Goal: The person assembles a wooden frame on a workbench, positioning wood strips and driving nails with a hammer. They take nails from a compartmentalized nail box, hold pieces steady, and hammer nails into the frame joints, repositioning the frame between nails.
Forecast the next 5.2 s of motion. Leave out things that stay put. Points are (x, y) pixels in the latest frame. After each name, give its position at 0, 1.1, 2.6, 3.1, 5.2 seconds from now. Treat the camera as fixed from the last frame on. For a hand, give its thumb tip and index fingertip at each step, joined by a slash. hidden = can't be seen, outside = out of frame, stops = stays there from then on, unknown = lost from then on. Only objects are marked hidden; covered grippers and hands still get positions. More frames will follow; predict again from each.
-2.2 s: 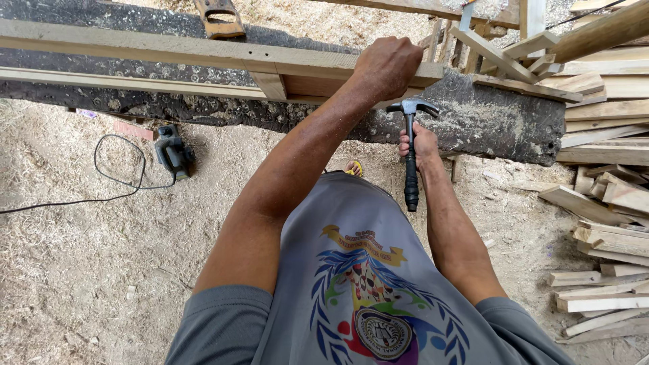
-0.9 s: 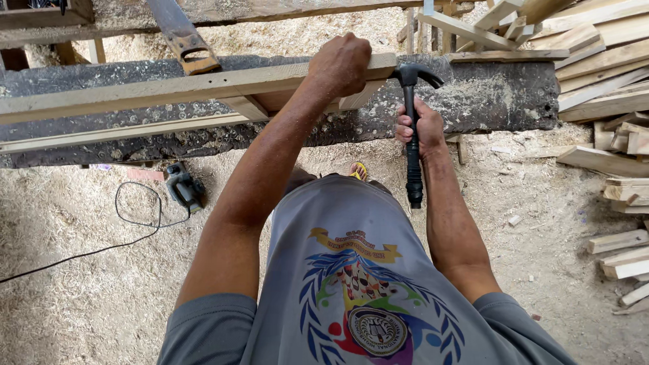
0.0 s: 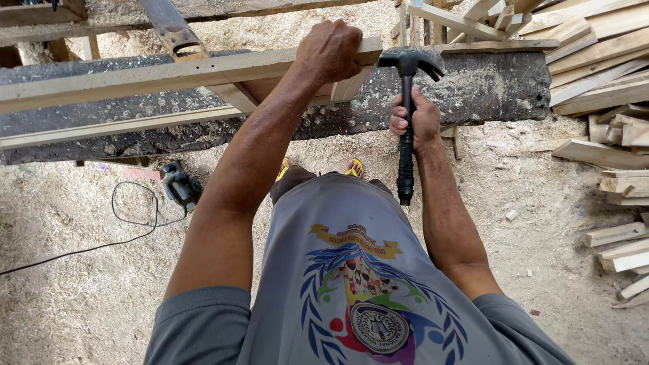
black claw hammer: (407, 117) (397, 113) (402, 109) (404, 110) (216, 94)
wooden frame with panel: (182, 89) (175, 91) (177, 92) (177, 90) (45, 138)
left hand: (352, 61)/(348, 49) (346, 59)/(338, 59) (351, 66)/(340, 59) (344, 66)/(341, 54) (89, 13)/(93, 17)
right hand: (415, 86)/(397, 100) (403, 79)/(387, 95) (406, 74)/(391, 96) (405, 71)/(389, 92) (205, 91)/(206, 97)

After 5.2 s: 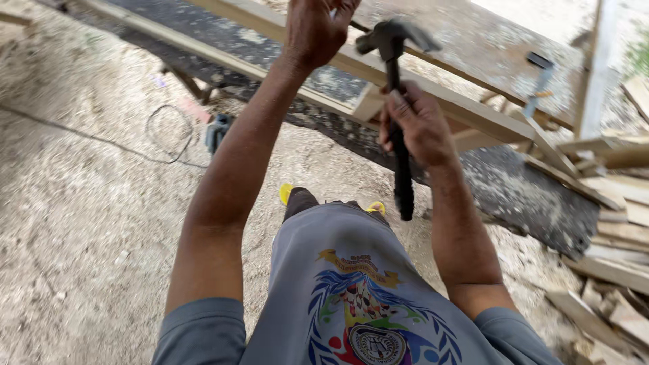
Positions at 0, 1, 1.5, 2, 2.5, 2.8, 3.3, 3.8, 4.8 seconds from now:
black claw hammer: (396, 106) outside outside outside outside outside outside outside outside
right hand: (392, 100)/(384, 103) outside outside outside outside outside outside outside outside

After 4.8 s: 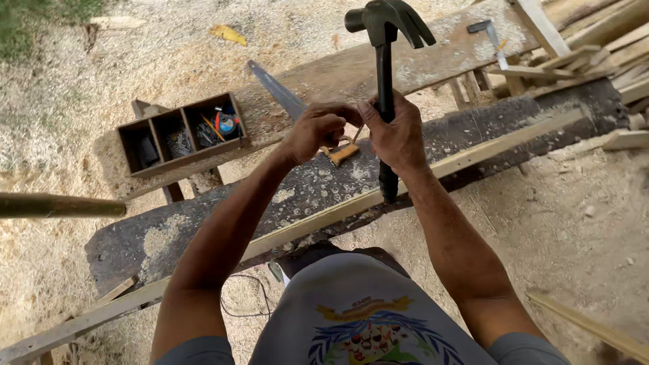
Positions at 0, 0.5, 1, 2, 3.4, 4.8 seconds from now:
black claw hammer: (386, 91) (624, 213) (632, 179) outside outside (630, 144)
steel nail: hidden hidden (537, 119) (502, 116) hidden hidden
steel nail: (358, 133) (585, 252) (615, 227) hidden hidden hidden
left hand: (346, 120)/(358, 123) (521, 156)/(528, 154) (561, 112)/(563, 107) (524, 109)/(523, 107) (529, 110)/(524, 112) (509, 111)/(512, 113)
right hand: (362, 106)/(369, 113) (599, 211)/(590, 221) (615, 186)/(610, 186) outside/(638, 135) outside (630, 147)/(625, 143)

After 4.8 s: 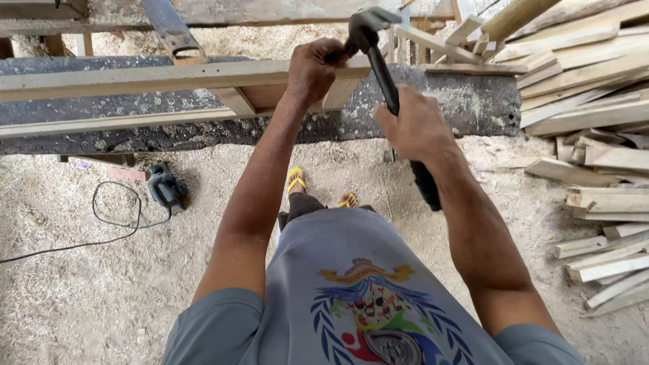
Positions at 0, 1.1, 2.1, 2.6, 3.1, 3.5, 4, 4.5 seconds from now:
black claw hammer: (392, 101) (388, 101) (447, 96) (516, 125) (592, 95) (412, 75) (406, 116) (394, 113)
left hand: (341, 52)/(346, 56) (344, 58)/(347, 61) (325, 82)/(309, 73) (323, 75)/(310, 70) (327, 75)/(310, 69) (329, 76)/(313, 66) (320, 76)/(315, 61) (330, 74)/(326, 62)
right hand: (383, 100)/(396, 102) (382, 102)/(395, 105) (412, 87)/(426, 79) (531, 62)/(511, 70) (642, 48)/(622, 32) (392, 85)/(404, 91) (390, 106)/(396, 112) (380, 106)/(387, 112)

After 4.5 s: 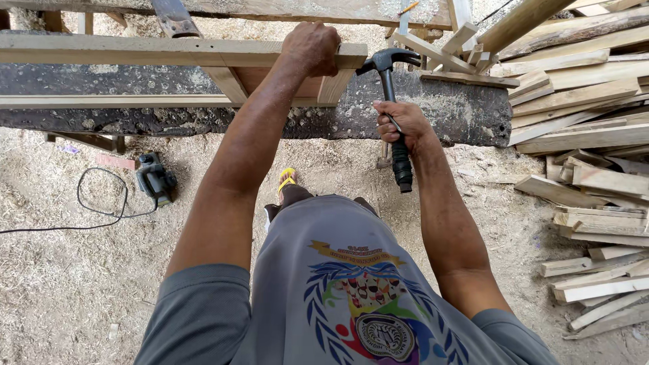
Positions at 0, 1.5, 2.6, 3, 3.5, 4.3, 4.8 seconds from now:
black claw hammer: (392, 112) (415, 87) (394, 106) (390, 106) (397, 103) (397, 82) (382, 90)
left hand: (331, 70)/(328, 57) (312, 72)/(317, 59) (311, 59)/(315, 58) (329, 67)/(322, 51) stops
right hand: (378, 103)/(385, 110) (390, 87)/(405, 100) (381, 94)/(387, 101) (378, 97)/(380, 101) (381, 96)/(384, 100) (378, 86)/(391, 88) (365, 94)/(377, 99)

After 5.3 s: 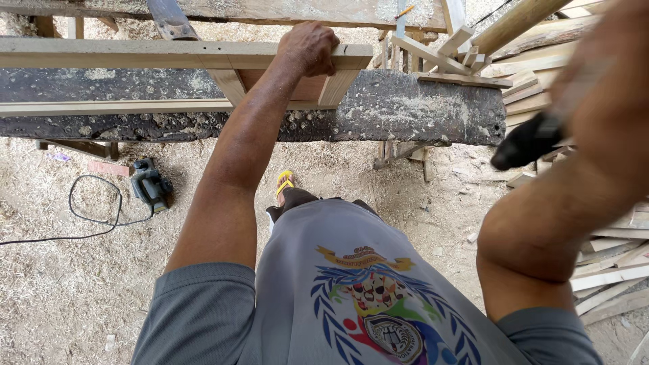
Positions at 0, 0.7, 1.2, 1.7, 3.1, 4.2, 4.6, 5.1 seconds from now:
black claw hammer: (558, 117) (419, 70) (563, 97) (536, 82) (388, 102) (402, 102) (441, 86) (413, 94)
steel nail: hidden hidden (596, 84) hidden hidden (342, 16) (348, 52) hidden
left hand: (333, 73)/(324, 59) (327, 69)/(321, 59) (305, 62)/(308, 62) (306, 68)/(306, 68) outside/(334, 12) (341, 24)/(344, 24) (354, 39)/(357, 41) (355, 41)/(356, 43)
right hand: (512, 49)/(517, 37) (395, 72)/(404, 77) (489, 33)/(485, 66) (493, 47)/(504, 36) (376, 111)/(386, 111) (384, 106)/(392, 113) (417, 90)/(431, 95) (399, 92)/(410, 91)

